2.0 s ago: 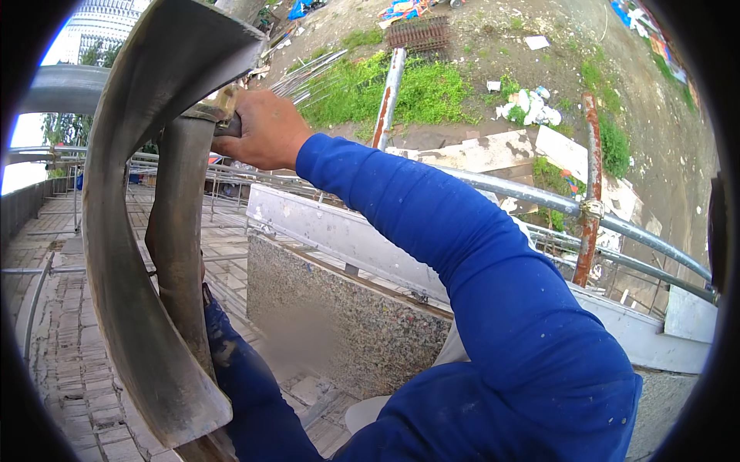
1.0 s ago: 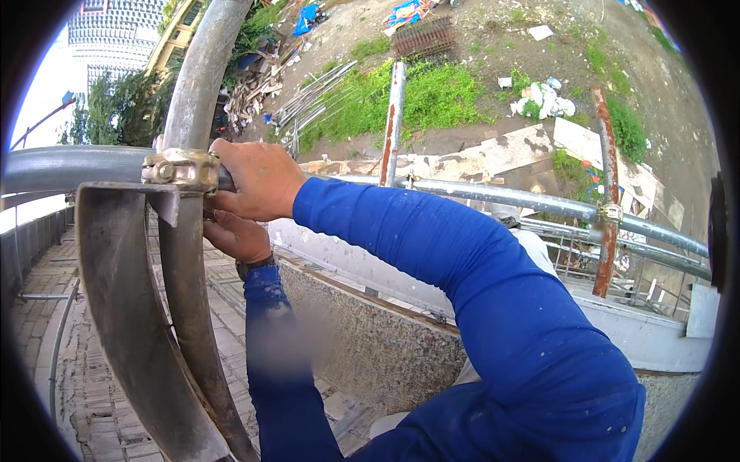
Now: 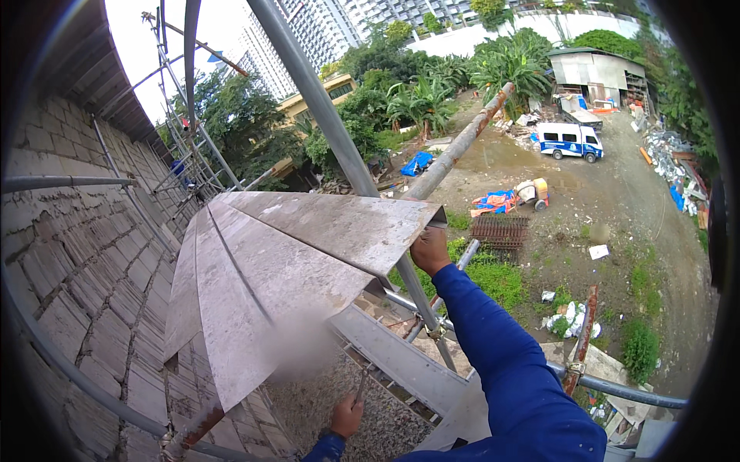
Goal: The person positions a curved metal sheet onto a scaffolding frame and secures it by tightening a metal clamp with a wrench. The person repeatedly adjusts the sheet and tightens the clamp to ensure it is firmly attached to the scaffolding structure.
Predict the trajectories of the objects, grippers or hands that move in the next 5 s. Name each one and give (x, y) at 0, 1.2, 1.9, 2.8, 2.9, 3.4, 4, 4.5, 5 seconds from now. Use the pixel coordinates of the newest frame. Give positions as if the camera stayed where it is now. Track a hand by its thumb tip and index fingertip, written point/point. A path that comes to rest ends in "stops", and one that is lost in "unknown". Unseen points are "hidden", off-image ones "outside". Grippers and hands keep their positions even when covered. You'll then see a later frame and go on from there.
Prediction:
metal ring wrench: (361, 388) (341, 413) (341, 422) (356, 430) (358, 431) (366, 435) (368, 432) (357, 431) (366, 424)
left hand: (359, 402)/(359, 399) (346, 423)/(349, 420) (343, 434)/(346, 434) (358, 446)/(350, 431) (362, 443)/(358, 428) (369, 442)/(366, 434) (373, 438)/(368, 432) (363, 438)/(367, 441) (369, 434)/(371, 431)
right hand: (406, 227)/(407, 213) (458, 154)/(453, 173) (430, 179)/(427, 205) (454, 174)/(447, 180) (431, 187)/(432, 192) (411, 205)/(425, 200) (433, 187)/(442, 189) (436, 175)/(430, 179) (443, 167)/(438, 172)

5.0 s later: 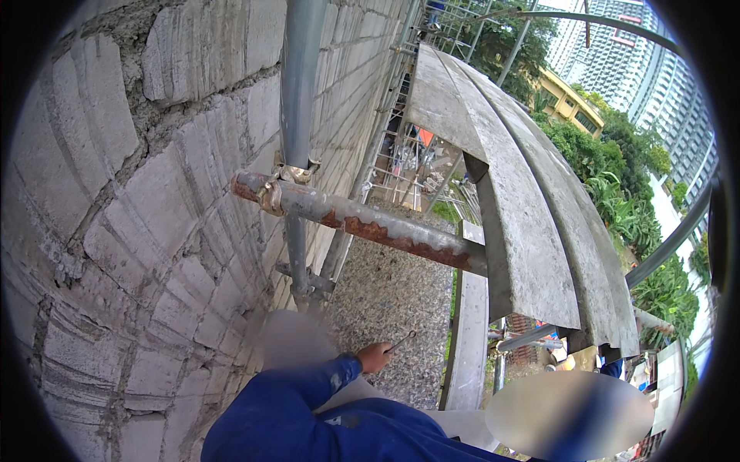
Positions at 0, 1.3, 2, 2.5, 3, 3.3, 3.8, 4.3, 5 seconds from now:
metal ring wrench: (398, 344) (394, 347) (395, 347) (388, 347) (383, 349) (382, 349) (386, 349) (382, 348) (373, 349)
left hand: (391, 353)/(390, 351) (389, 358)/(386, 349) (389, 358)/(387, 356) (385, 360)/(380, 355) (384, 358)/(380, 348) (379, 357)/(377, 350) (385, 361)/(380, 354) (379, 357)/(377, 353) (372, 357)/(368, 360)

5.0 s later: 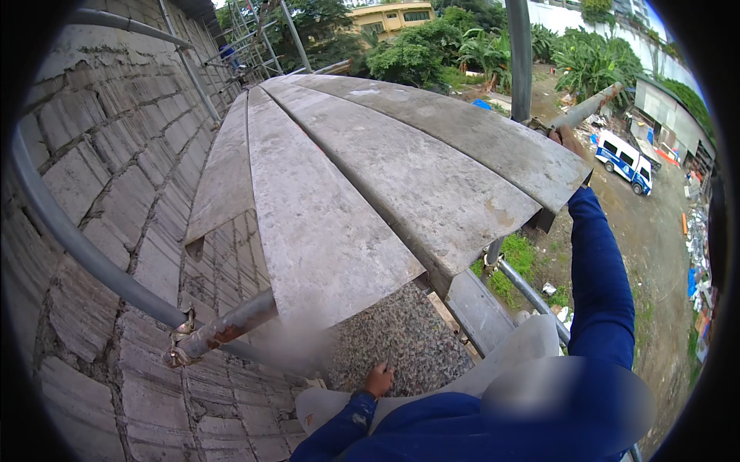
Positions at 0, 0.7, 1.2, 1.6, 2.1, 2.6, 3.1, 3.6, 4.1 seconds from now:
metal ring wrench: (387, 363) (396, 357) (395, 358) (394, 358) (396, 359) (387, 360) (372, 367) (383, 363) (398, 364)
left hand: (392, 369)/(392, 373) (399, 363)/(395, 359) (400, 363)/(398, 360) (398, 365)/(391, 359) (400, 363)/(396, 361) (394, 364)/(391, 353) (381, 387)/(379, 373) (390, 372)/(382, 369) (405, 378)/(403, 365)

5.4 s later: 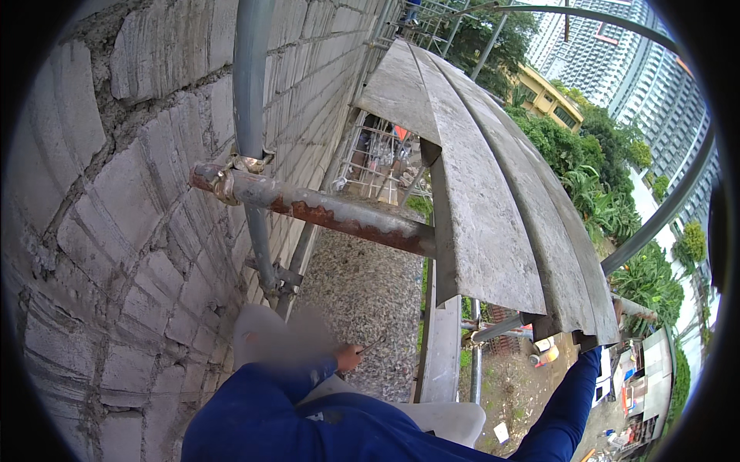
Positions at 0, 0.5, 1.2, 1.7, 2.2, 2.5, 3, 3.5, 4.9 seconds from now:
metal ring wrench: (369, 346) (368, 344) (357, 350) (346, 348) (341, 344) (373, 340) (402, 354) (590, 330) (602, 310)
left hand: (363, 356)/(362, 350) (363, 353)/(360, 348) (356, 354)/(354, 350) (347, 355)/(345, 357) (342, 349)/(338, 352) (374, 345)/(371, 350) (395, 358)/(398, 355) (336, 345)/(336, 331) (338, 355)/(334, 342)
right hand: (603, 301)/(606, 304) (602, 297)/(604, 296) (607, 296)/(601, 306) (600, 297)/(604, 304) (601, 292)/(599, 300) (501, 337)/(491, 341) (427, 345)/(417, 347) (589, 335)/(581, 333) (602, 318)/(604, 317)

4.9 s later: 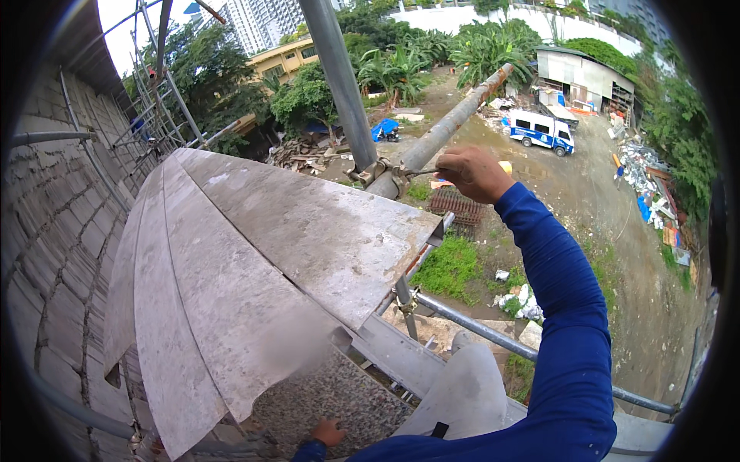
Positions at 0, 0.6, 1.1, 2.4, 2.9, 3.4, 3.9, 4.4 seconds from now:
metal ring wrench: (428, 171) (425, 159) (421, 189) (429, 177) (423, 186) (433, 166) (436, 152) (435, 173)
right hand: (439, 176)/(441, 169) (431, 158)/(438, 149) (417, 206)/(419, 211) (431, 183)/(443, 191) (426, 198)/(426, 199) (444, 169)/(455, 168) (446, 151)/(453, 142) (433, 179)/(445, 184)

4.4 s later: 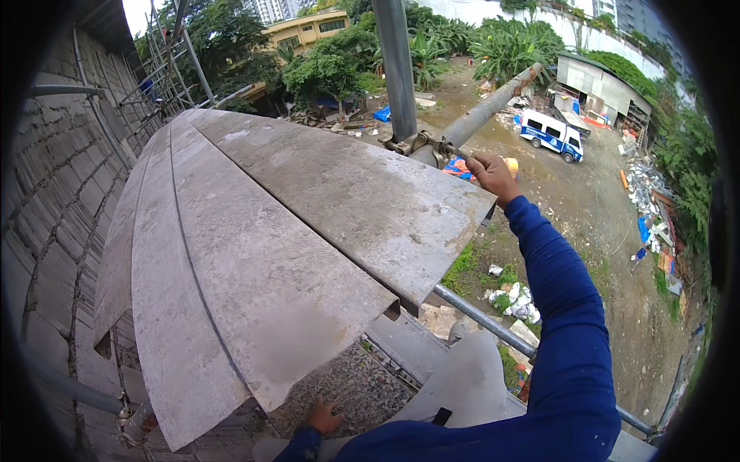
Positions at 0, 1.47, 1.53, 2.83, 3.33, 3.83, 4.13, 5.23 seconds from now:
metal ring wrench: (465, 157) (462, 138) (459, 143) (463, 135) (454, 166) (449, 178) (452, 160) (462, 164)
right hand: (462, 162)/(472, 169) (471, 136)/(486, 132) (467, 144)/(481, 146) (473, 129)/(484, 123) (456, 175)/(457, 186) (446, 193)/(440, 199) (464, 163)/(465, 173) (458, 170)/(455, 181)

